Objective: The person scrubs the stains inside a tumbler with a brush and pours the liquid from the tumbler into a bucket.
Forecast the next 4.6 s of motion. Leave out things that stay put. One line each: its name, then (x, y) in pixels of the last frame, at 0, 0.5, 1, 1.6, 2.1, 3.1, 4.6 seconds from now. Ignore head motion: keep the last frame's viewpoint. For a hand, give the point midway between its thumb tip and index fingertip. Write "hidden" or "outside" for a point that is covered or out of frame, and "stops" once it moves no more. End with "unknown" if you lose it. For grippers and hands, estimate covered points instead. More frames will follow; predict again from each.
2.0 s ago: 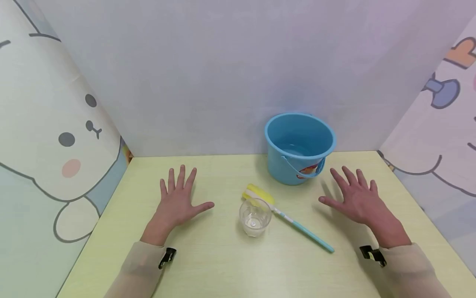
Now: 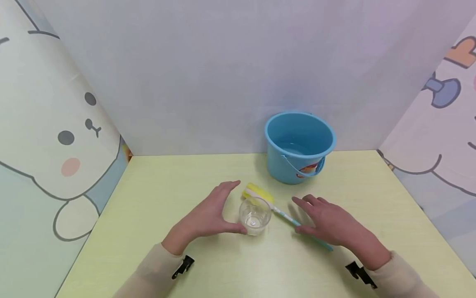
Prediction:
yellow sponge brush with teal handle: (286, 217) (287, 217) (287, 216) (290, 210) (296, 203) (307, 187) (273, 188)
left hand: (243, 208) (254, 218) stops
right hand: (296, 218) (292, 229) (295, 226) (303, 220) (309, 212) (327, 191) (280, 190)

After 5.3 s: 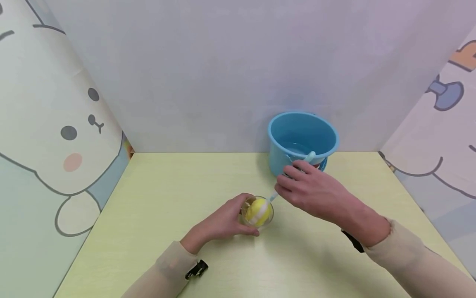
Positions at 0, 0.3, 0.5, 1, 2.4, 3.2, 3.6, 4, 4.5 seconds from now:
yellow sponge brush with teal handle: (280, 187) (280, 185) (280, 182) (277, 180) (271, 184) (271, 184) (278, 178) (281, 176) (277, 178)
right hand: (289, 190) (290, 187) (290, 182) (284, 185) (278, 185) (279, 188) (287, 180) (291, 178) (284, 181)

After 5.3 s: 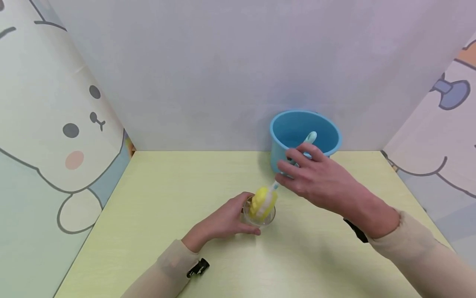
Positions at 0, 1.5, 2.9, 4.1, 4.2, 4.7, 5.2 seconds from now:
yellow sponge brush with teal handle: (283, 175) (279, 184) (274, 184) (276, 186) (275, 187) (273, 186) (286, 175)
right hand: (292, 178) (288, 187) (282, 189) (284, 192) (283, 193) (281, 189) (294, 177)

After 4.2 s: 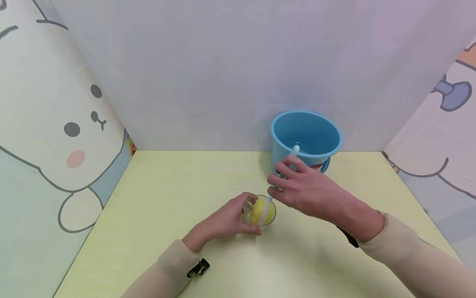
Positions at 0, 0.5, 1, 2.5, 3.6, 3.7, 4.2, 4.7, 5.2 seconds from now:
yellow sponge brush with teal handle: (276, 187) (274, 186) (287, 175) (311, 175) (322, 173) (322, 173) (322, 176) (324, 178) (329, 176)
right hand: (284, 193) (283, 189) (295, 178) (322, 178) (332, 174) (331, 175) (329, 178) (334, 183) (340, 180)

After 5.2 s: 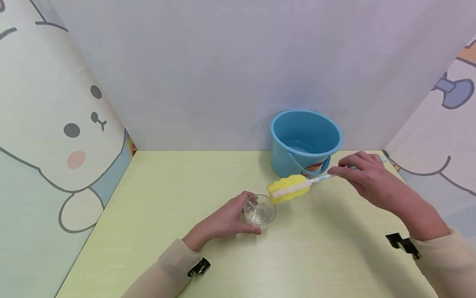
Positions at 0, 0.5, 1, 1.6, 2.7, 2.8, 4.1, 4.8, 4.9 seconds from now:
yellow sponge brush with teal handle: (329, 175) (329, 178) (325, 185) (319, 194) (315, 203) stops
right hand: (340, 179) (339, 183) (335, 191) (328, 199) (328, 212) (328, 212) (346, 160) (352, 128) (350, 126)

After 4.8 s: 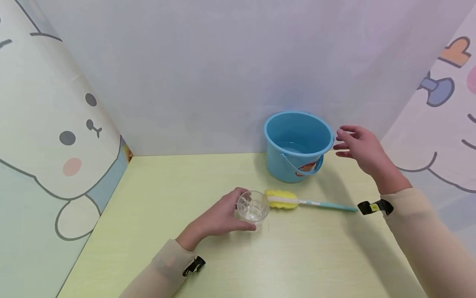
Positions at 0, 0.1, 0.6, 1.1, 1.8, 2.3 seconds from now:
clear glass tumbler: (253, 209) (253, 209) (251, 207) (249, 199) (241, 181) (240, 153)
left hand: (253, 213) (254, 212) (252, 211) (249, 202) (241, 182) (244, 151)
right hand: (342, 127) (341, 126) (331, 126) (331, 127) (332, 132) (332, 131)

